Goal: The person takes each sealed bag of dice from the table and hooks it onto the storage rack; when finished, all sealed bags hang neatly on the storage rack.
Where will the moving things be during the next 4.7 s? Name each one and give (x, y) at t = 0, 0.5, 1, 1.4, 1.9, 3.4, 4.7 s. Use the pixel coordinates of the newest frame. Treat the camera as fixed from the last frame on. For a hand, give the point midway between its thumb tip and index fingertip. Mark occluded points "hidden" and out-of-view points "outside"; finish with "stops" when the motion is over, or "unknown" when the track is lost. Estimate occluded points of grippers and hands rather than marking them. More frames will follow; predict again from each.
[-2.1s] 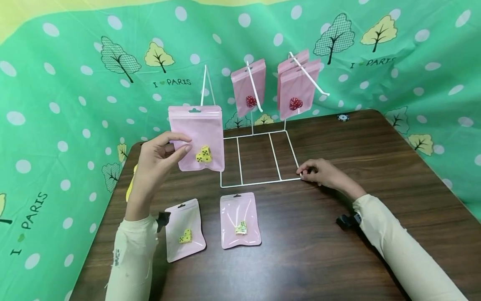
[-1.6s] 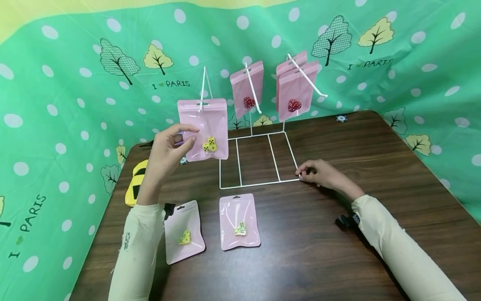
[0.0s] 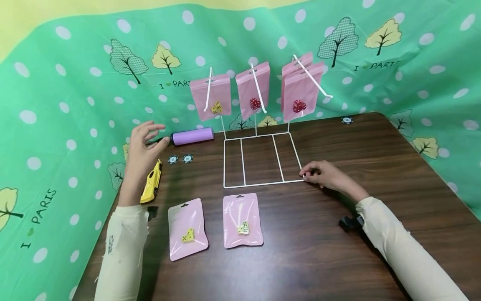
pink sealed bag of yellow dice: (187, 229) (187, 229) (187, 229) (187, 229) (187, 228) (184, 230) (205, 143)
left hand: (174, 133) (172, 186) (182, 219) (184, 228) (189, 231) (181, 238) (201, 156)

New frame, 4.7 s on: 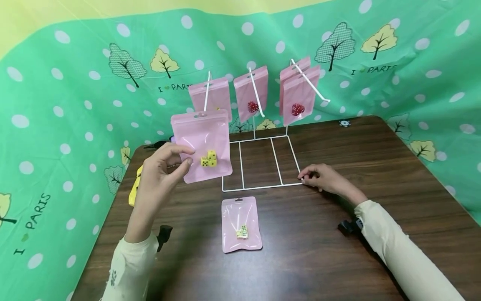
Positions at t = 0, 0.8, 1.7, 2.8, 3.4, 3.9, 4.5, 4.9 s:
pink sealed bag of yellow dice: (203, 145) (211, 118) (212, 105) stops
pink sealed bag of yellow dice: (241, 224) (241, 224) (241, 224) (241, 224) (241, 224) (244, 226) (248, 234) (248, 228)
left hand: (199, 159) (208, 126) (179, 131) (226, 215) (238, 227) (244, 229) (245, 237) (241, 229)

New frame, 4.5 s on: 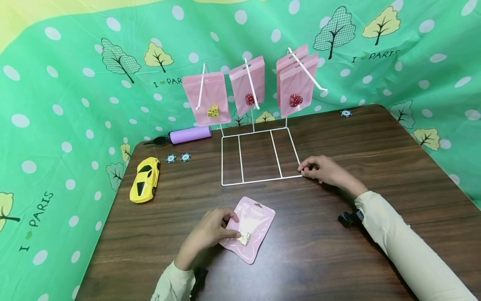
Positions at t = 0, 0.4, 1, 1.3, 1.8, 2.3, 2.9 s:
pink sealed bag of yellow dice: (248, 229) (248, 223) (255, 169) (260, 151) (257, 140) (256, 125) (252, 104)
left hand: (245, 232) (241, 224) (246, 180) (247, 165) (249, 152) (250, 136) (248, 115)

